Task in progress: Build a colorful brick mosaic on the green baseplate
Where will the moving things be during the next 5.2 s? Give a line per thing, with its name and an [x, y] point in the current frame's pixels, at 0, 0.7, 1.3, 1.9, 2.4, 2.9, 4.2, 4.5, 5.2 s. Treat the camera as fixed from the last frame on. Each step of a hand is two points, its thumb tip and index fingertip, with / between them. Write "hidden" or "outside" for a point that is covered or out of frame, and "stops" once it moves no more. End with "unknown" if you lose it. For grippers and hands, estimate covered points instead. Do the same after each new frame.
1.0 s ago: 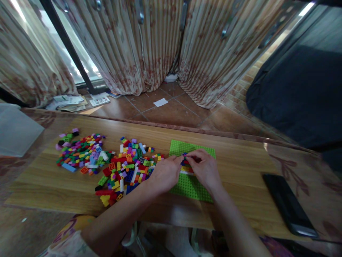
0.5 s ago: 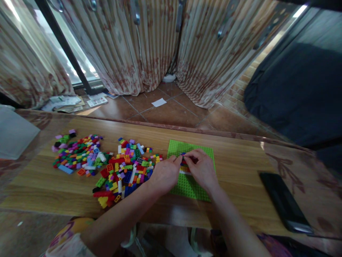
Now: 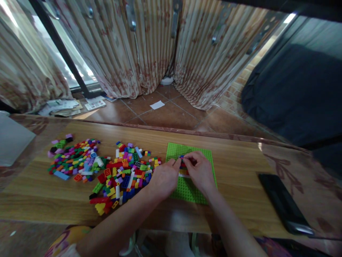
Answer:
small blue brick: [182, 157] [182, 158] [183, 157] [172, 159] [171, 156] [173, 158] [175, 159] [174, 158] hidden
left hand: [174, 171]/[180, 162] [174, 171]/[181, 161] [174, 169]/[181, 160] [172, 162]/[176, 159] [172, 158]/[176, 153] [174, 164]/[177, 157] [177, 162]/[180, 158] [175, 164]/[177, 150] [155, 151]/[159, 142]
right hand: [186, 158]/[184, 161] [186, 158]/[184, 160] [189, 157]/[187, 158] [196, 156]/[195, 150] [193, 168]/[189, 155] [191, 169]/[186, 159] [191, 169]/[184, 159] [189, 169]/[185, 158] [155, 202]/[147, 198]

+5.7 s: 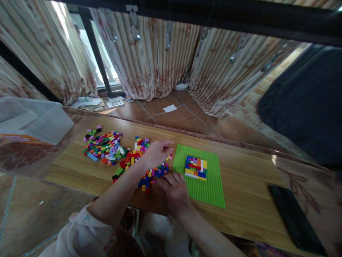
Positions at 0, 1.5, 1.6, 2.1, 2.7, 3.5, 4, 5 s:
small purple brick: hidden [204, 159] [204, 160] [199, 161] [195, 160] stops
left hand: [172, 150]/[175, 144] [182, 162]/[183, 164] [183, 163]/[183, 165] [183, 162]/[184, 165] [190, 162]/[192, 165] [189, 163]/[193, 165] [192, 164]/[197, 165] [192, 162]/[195, 165]
right hand: [161, 185]/[156, 181] [204, 160]/[202, 158] [204, 161]/[202, 159] [202, 163]/[200, 163] [206, 162]/[203, 161] [205, 162]/[203, 160] stops

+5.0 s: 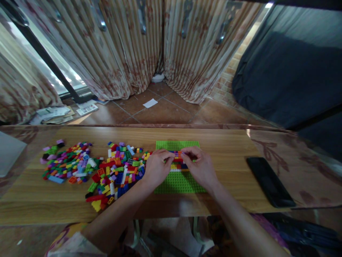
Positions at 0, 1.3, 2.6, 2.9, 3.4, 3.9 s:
left hand: [173, 157]/[177, 159] [167, 156]/[172, 154] [167, 158]/[169, 158] stops

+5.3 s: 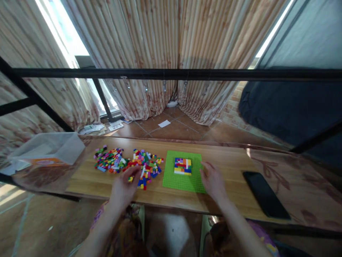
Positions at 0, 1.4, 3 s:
left hand: [141, 172]/[142, 169] [140, 223]/[142, 214] [148, 180]/[135, 166]
right hand: [203, 169]/[199, 163] [217, 183]/[214, 177] [216, 188]/[216, 181]

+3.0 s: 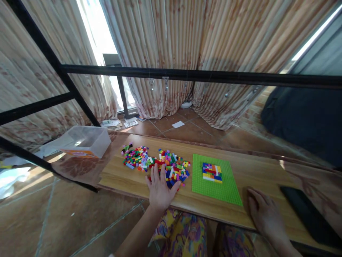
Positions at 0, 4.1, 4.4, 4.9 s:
dark green brick: hidden [154, 158] [160, 158] [207, 180]
left hand: [178, 181]/[164, 165] [153, 161]/[157, 154] [164, 159]/[165, 150] [206, 184]/[205, 173]
right hand: [250, 199]/[248, 191] [221, 247]/[212, 244] [219, 241]/[210, 242] [223, 214]/[215, 209]

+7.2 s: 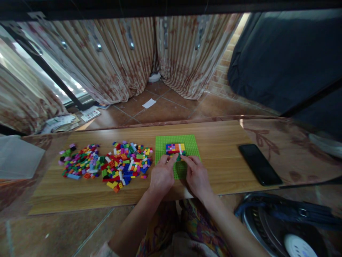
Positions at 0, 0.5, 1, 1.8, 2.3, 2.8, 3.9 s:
left hand: [171, 166]/[177, 154] [172, 168]/[178, 154] [172, 167]/[178, 155] [121, 197]/[120, 184] [125, 189]/[123, 180] [126, 183]/[126, 174] [128, 183]/[125, 172]
right hand: [189, 165]/[180, 156] [187, 168]/[178, 157] [185, 170]/[177, 157] [159, 188]/[153, 183] [145, 179]/[143, 179] [145, 179]/[143, 180] [139, 171]/[137, 169]

